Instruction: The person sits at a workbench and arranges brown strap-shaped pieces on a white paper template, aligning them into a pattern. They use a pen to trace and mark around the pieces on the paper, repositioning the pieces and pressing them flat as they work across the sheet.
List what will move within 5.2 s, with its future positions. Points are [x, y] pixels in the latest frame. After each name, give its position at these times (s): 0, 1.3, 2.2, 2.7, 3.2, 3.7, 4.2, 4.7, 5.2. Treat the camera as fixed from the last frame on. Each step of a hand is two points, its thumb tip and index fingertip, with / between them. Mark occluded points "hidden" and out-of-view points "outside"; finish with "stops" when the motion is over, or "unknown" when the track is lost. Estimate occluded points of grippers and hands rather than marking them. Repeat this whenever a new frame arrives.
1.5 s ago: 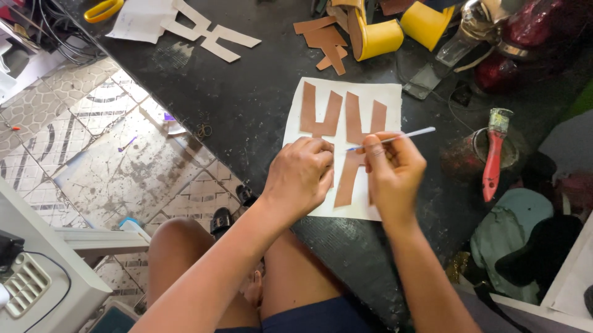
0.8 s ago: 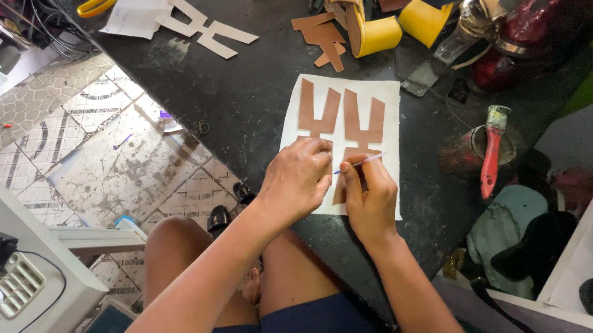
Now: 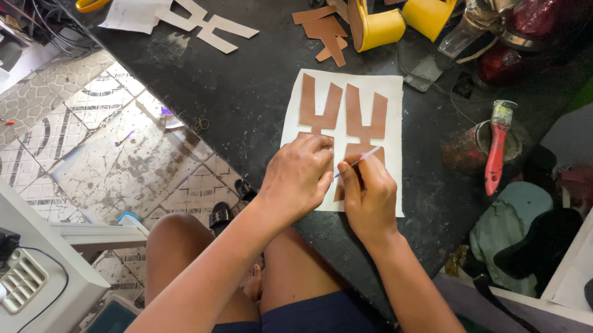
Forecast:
thin pen refill with blue tip: [357, 162] [367, 177] [358, 178] [361, 178] [358, 179] [348, 183] [360, 178] [353, 184] [344, 185]
left hand: [330, 172]/[330, 157] [328, 179]/[331, 165] [329, 176]/[330, 164] [328, 175]/[329, 165] [329, 180]/[327, 168] [329, 177]/[327, 171] [329, 177]/[322, 173] [319, 180]/[322, 174] [318, 178]/[321, 177]
right hand: [344, 163]/[347, 165] [347, 177]/[353, 176] [341, 178]/[347, 175] [345, 176]/[351, 175] [342, 180]/[347, 177] [332, 182]/[338, 180] [343, 177]/[348, 177] [335, 184]/[339, 185] [331, 184]/[334, 182]

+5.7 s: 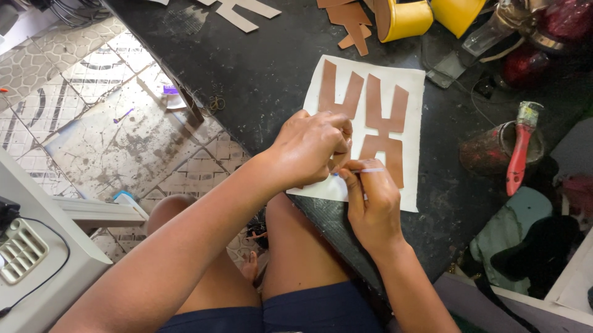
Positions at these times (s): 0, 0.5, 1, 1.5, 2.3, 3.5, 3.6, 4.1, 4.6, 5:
thin pen refill with blue tip: [359, 171] [359, 173] [380, 166] [379, 164] [378, 163] [419, 162] [423, 160] [368, 149] [356, 153] [353, 155]
left hand: [335, 163]/[334, 166] [335, 162]/[336, 163] [334, 157]/[337, 157] [345, 161]/[338, 157] [347, 163]/[342, 153] [338, 148]/[347, 146] [322, 146]/[349, 139] [340, 152]/[344, 143] stops
right hand: [345, 171]/[346, 168] [341, 172]/[343, 169] [362, 163]/[367, 163] [363, 163]/[367, 162] [363, 161]/[368, 160] [394, 156]/[391, 157] [399, 154]/[397, 156] [348, 155]/[350, 155] [341, 156]/[345, 153] [339, 157]/[343, 154]

